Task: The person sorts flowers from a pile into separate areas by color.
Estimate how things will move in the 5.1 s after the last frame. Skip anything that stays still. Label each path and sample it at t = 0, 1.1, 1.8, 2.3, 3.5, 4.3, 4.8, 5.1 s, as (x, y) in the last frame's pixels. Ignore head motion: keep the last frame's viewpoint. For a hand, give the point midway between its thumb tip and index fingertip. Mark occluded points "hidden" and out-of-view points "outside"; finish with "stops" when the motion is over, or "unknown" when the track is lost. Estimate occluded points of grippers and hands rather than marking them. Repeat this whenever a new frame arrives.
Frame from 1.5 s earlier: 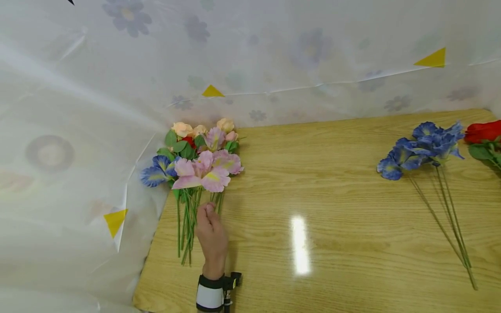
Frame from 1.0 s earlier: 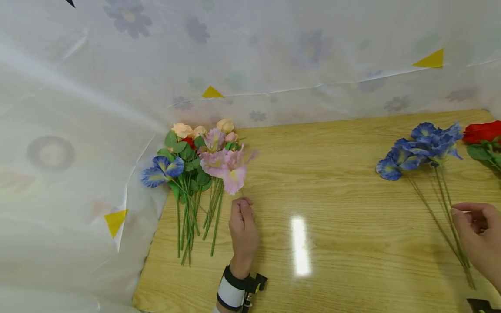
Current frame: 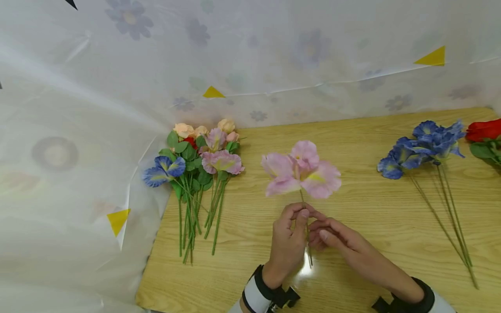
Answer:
pink iris: (302, 178) (357, 154) (362, 163) (347, 171) stops
pink iris: (215, 140) (215, 140) (215, 140) (212, 139) (212, 101) (297, 87) (353, 97) (357, 83)
left hand: (314, 211) (222, 199) (211, 203) (203, 201) (226, 198) (284, 207) (312, 220) (305, 215)
right hand: (319, 229) (377, 207) (387, 211) (376, 216) (366, 217) (323, 200) (312, 202) (339, 192)

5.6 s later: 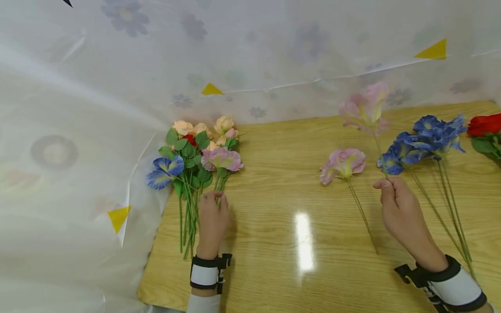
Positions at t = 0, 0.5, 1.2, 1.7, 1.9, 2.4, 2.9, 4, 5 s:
pink iris: (368, 111) (359, 145) stops
pink iris: (222, 161) (222, 161) (213, 161) (190, 145) (183, 142) (179, 139) (230, 128) (266, 147) (370, 113)
left hand: (227, 196) (218, 202) (208, 199) (199, 197) (197, 195) (205, 190) (250, 190) (309, 201) (221, 192)
right hand: (382, 185) (384, 203) (383, 206) (383, 207) (383, 207) (384, 207) (359, 196) (310, 210) (388, 198)

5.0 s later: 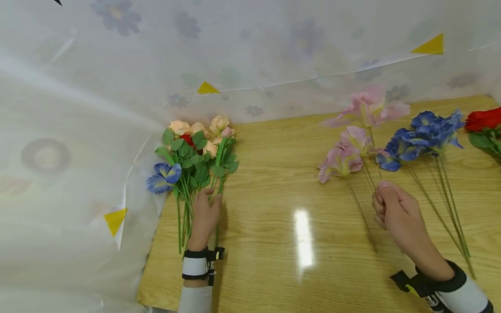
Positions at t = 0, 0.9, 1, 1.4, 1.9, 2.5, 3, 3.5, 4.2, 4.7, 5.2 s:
pink iris: (368, 111) (377, 136) (376, 140) (378, 144) (379, 146) (382, 154) stops
pink tulip: (221, 154) (214, 152) (206, 153) (198, 147) (217, 138) (260, 144) (265, 152) (294, 159) (307, 167) (308, 175) (299, 185)
left hand: (219, 193) (205, 193) (201, 189) (205, 187) (229, 185) (271, 194) (282, 200) (302, 216) (245, 213) (218, 225) (219, 220)
right hand: (386, 197) (390, 198) (389, 199) (383, 203) (383, 211) (384, 216) (375, 208) (300, 190) (309, 188) (311, 195) (304, 205)

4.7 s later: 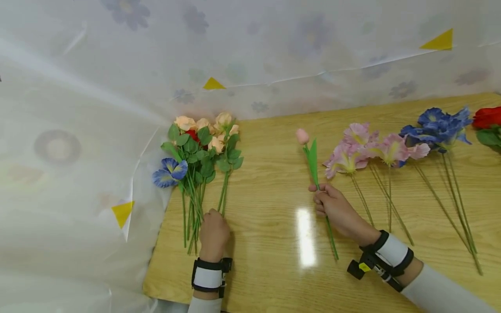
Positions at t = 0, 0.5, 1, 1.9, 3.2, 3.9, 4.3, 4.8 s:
pink tulip: (314, 170) (304, 181) (305, 178) (315, 172) (320, 175) stops
peach rose: (229, 161) (227, 156) (219, 150) (237, 124) (291, 123) (287, 162) (284, 172) (281, 174)
peach rose: (227, 145) (227, 145) (227, 145) (227, 145) (227, 145) (227, 145) (228, 146) (226, 132)
left hand: (223, 220) (223, 215) (217, 208) (242, 200) (293, 213) (230, 211) (233, 212) (233, 205)
right hand: (316, 191) (309, 201) (312, 199) (325, 192) (285, 190) (292, 210) (296, 216) (296, 208)

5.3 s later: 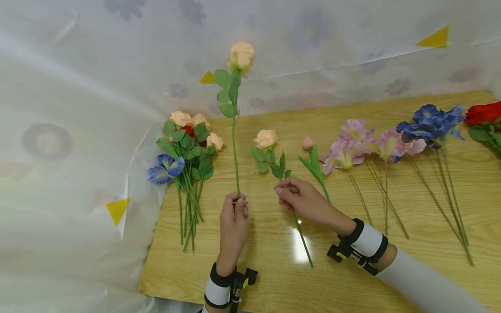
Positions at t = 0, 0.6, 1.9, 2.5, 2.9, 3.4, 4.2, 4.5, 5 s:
peach rose: (233, 103) (287, 95) (278, 118) (280, 136) (280, 147) (288, 161) (292, 160) stops
blue iris: (166, 170) (166, 170) (166, 170) (166, 170) (166, 170) (157, 157) (247, 124) (282, 127) (301, 121)
left hand: (247, 199) (281, 205) (225, 205) (197, 210) (196, 212) (190, 206) (252, 196) (278, 203) (268, 198)
right hand: (279, 190) (273, 179) (298, 182) (301, 194) (299, 199) (298, 210) (283, 190) (278, 181) (300, 179)

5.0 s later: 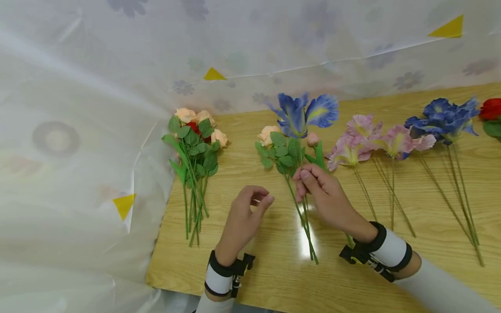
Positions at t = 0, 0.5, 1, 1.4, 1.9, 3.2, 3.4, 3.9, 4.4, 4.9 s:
blue iris: (303, 118) (352, 101) (448, 92) outside (486, 147) (489, 155) stops
pink tulip: (183, 157) (183, 157) (184, 157) (182, 156) (175, 162) (185, 124) (213, 123) (276, 123) (307, 130) (320, 130)
left hand: (271, 196) (203, 204) (204, 209) (196, 205) (186, 199) (218, 191) (239, 194) (280, 201) (307, 208) (240, 193)
right hand: (302, 177) (358, 164) (434, 159) (487, 171) (477, 192) (450, 175) (387, 171) (307, 170) (300, 176) (325, 172)

